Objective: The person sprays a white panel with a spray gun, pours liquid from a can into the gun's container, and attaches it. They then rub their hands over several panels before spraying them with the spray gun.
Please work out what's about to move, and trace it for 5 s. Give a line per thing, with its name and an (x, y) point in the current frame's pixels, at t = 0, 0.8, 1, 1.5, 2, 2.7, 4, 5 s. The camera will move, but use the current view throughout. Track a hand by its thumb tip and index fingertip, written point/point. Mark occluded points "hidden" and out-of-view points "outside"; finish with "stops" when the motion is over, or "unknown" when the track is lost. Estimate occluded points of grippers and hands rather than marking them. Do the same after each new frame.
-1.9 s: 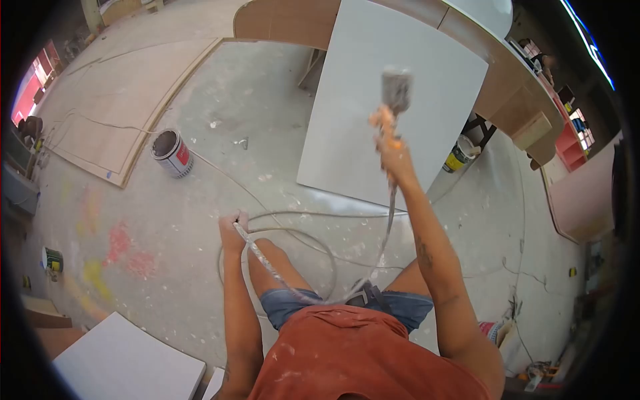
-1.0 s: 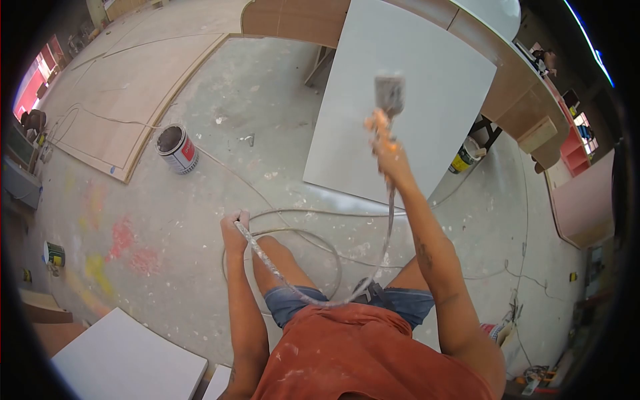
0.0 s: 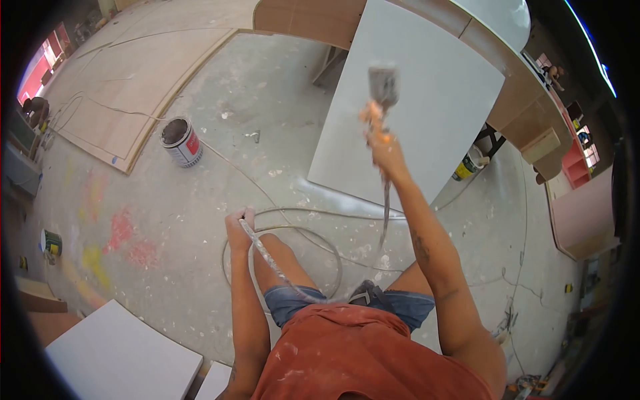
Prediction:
orange spray gun with metal cup: (376, 112) (420, 31) (395, 73) (345, 174) (348, 188) (414, 101) (459, 171) (367, 201)
paint-spattered air hose: (315, 299) (330, 262) (331, 287) (316, 326) (319, 329) (330, 296) (370, 307) (347, 325)
round spray cup lid: (383, 68) outside (407, 24) (345, 132) (354, 145) (435, 55) (489, 136) (368, 154)
left hand: (250, 207)/(244, 223) (254, 206)/(247, 221) (246, 208)/(242, 221) (241, 212)/(236, 226) (239, 216)/(235, 232) (257, 206)/(252, 223) (291, 222)/(285, 238) (251, 186)/(251, 187)
right hand: (365, 134)/(369, 141) (405, 44)/(404, 58) (383, 90)/(387, 103) (339, 188)/(342, 197) (340, 204)/(340, 214) (398, 118)/(398, 133) (449, 183)/(448, 167) (372, 217)/(361, 223)

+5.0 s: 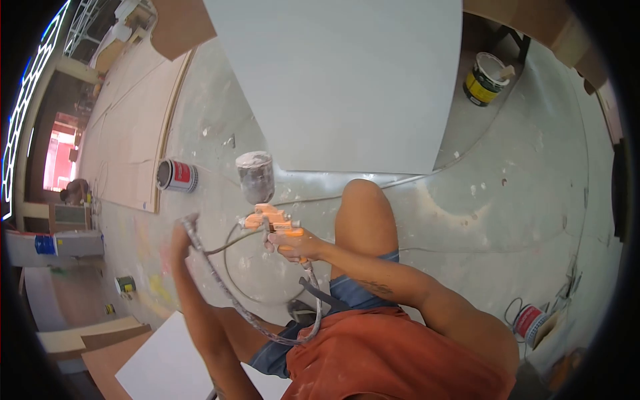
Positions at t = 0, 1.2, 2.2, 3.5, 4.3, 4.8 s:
orange spray gun with metal cup: (268, 216) hidden hidden hidden (31, 263) (54, 277)
paint-spattered air hose: (280, 340) hidden hidden hidden (42, 303) (57, 289)
round spray cup lid: (254, 159) hidden hidden hidden (23, 240) (50, 265)
left hand: (193, 219)/(198, 216) outside unknown

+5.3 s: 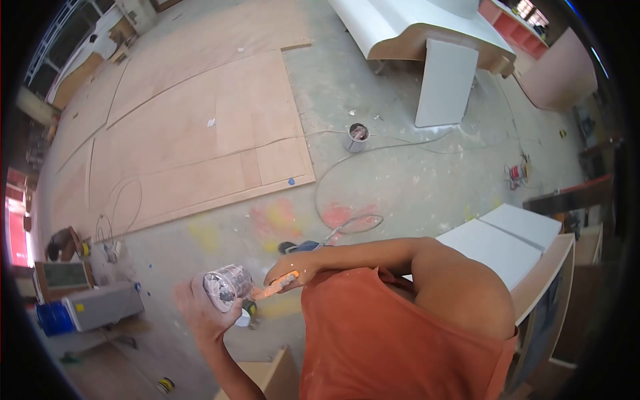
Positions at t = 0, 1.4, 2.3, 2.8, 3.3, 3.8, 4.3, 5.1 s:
orange spray gun with metal cup: (265, 291) (253, 263) (281, 220) (260, 280) (263, 283) (247, 279) (234, 278) (224, 283)
paint-spattered air hose: (345, 226) (280, 240) (274, 186) (253, 255) (258, 253) (247, 244) (237, 237) (230, 239)
round spray cup lid: (219, 290) (226, 283) (251, 192) stops
green and yellow paint can with cut-open top: (246, 313) (246, 313) (246, 313) (251, 317) (243, 310) (209, 299) (191, 286) (183, 285)
left hand: (239, 297)/(200, 274) (217, 284)/(226, 279) (259, 243)/(267, 246) (253, 318)/(262, 314) (245, 320)/(245, 319) (207, 318)/(208, 315) (183, 307)/(182, 304) (175, 311)/(175, 309)
right hand: (281, 294)/(269, 289) (261, 268)/(253, 261) (283, 224)/(282, 222) (264, 281)/(261, 280) (266, 282)/(263, 281) (250, 278)/(246, 277) (238, 278)/(235, 276) (227, 283)/(223, 281)

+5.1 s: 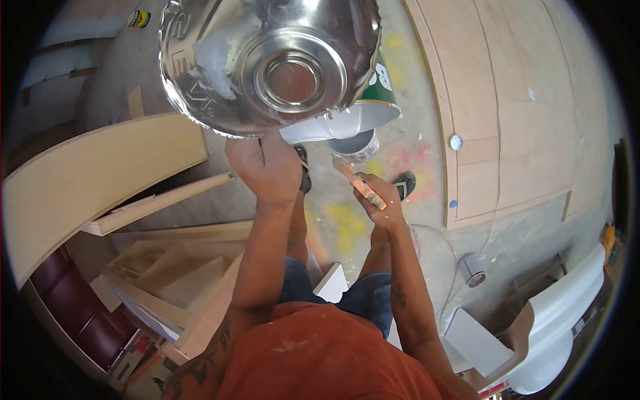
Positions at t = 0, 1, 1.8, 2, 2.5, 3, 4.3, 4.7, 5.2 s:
orange spray gun with metal cup: (355, 181) (350, 180) (348, 178) (349, 178) (362, 189) (437, 236) (463, 298) (492, 383) outside
paint-spattered air hose: (448, 248) (446, 249) (447, 248) (449, 248) (452, 241) (421, 218) (487, 275) (468, 398) outside
round spray cup lid: (456, 142) (456, 142) (456, 142) (456, 142) (456, 142) (456, 142) (484, 226) outside hidden
green and yellow paint can with cut-open top: (345, 95) (360, 96) (311, 66) (287, 67) (304, 112) (339, 151) (481, 270) hidden hidden
left hand: (264, 116)/(272, 108) (252, 135)/(263, 120) (223, 104)/(233, 106) (224, 95)/(231, 89) (275, 127)/(272, 118) (321, 152)/(318, 147) (493, 232)/(492, 220) outside unknown
right hand: (356, 192)/(357, 179) (353, 194)/(355, 179) (350, 191)/(352, 175) (351, 191)/(352, 176) (364, 201)/(366, 187) (427, 234)/(431, 229) (460, 300)/(463, 297) (493, 381)/(496, 381) outside

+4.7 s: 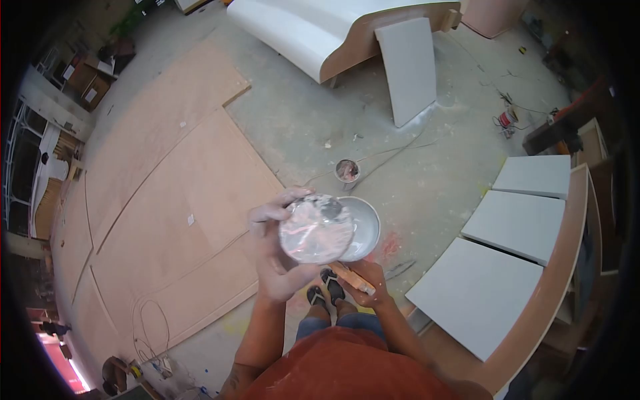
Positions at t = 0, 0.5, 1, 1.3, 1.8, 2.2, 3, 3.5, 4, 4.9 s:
orange spray gun with metal cup: (346, 272) (366, 311) (309, 270) (299, 263) (303, 253) (408, 189) (523, 154) (524, 171) (537, 190) hidden
paint-spattered air hose: (400, 268) (411, 358) (285, 315) (282, 304) hidden hidden (510, 152) (507, 159) (519, 162) (533, 166)
round spray cup lid: (316, 229) outside (105, 277) (80, 260) hidden (556, 62) (584, 86) (585, 101) (598, 110) (524, 77)
left hand: (315, 265)/(281, 209) (380, 326)/(343, 270) (270, 258)/(236, 178) (239, 253)/(225, 161) (251, 231)/(250, 119) (480, 130)/(450, 63) (554, 112)/(549, 87) (552, 127)/(559, 107) (570, 134)/(576, 123) (374, 218)/(364, 217)
right hand: (339, 281)/(340, 265) (352, 320)/(357, 304) (309, 291)/(311, 269) (296, 289)/(301, 265) (304, 280)/(309, 255) (408, 214)/(415, 185) (530, 168)/(525, 160) (533, 186)/(527, 178) (546, 199)/(541, 195) unknown

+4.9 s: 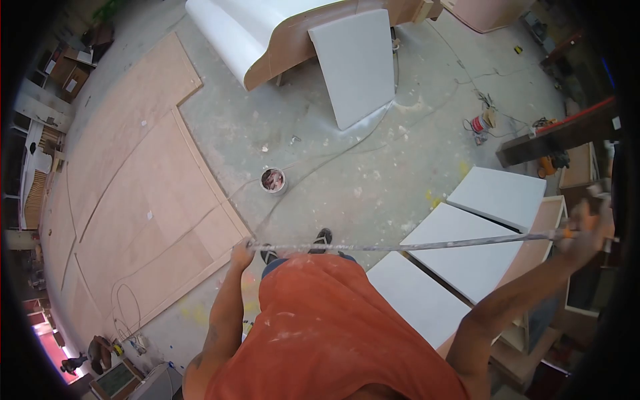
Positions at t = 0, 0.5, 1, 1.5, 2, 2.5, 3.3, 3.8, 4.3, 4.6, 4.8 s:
orange spray gun with metal cup: (592, 215) (399, 135) (374, 129) (385, 132) (389, 138) (384, 99) (379, 94) (375, 126) (370, 87) (365, 122) (365, 134)
paint-spattered air hose: (400, 247) (319, 236) (348, 196) (349, 183) (349, 188) (352, 175) (351, 175) (354, 188) (339, 168) (347, 194) (348, 198)
round spray cup lid: (414, 125) (419, 102) (374, 104) (389, 113) (392, 118) (391, 79) (382, 73) (369, 105) (364, 102) (361, 100) (357, 116)
left hand: (256, 245)/(250, 242) (243, 262)/(237, 262) (271, 201)/(268, 208) (307, 178)/(301, 179) (311, 182)/(305, 183) (309, 185)/(303, 186) (304, 187)/(298, 189) (296, 188)/(291, 189) (297, 190)/(292, 192) (294, 191)/(289, 192) (291, 190)/(286, 191)
right hand: (601, 202)/(604, 186) (392, 144)/(395, 138) (371, 135)/(373, 139) (382, 136)/(382, 142) (387, 142)/(387, 147) (381, 104)/(381, 109) (376, 101)/(379, 106) (374, 129)/(377, 134) (364, 93)/(365, 98) (363, 126)/(366, 131) (364, 140)/(368, 144)

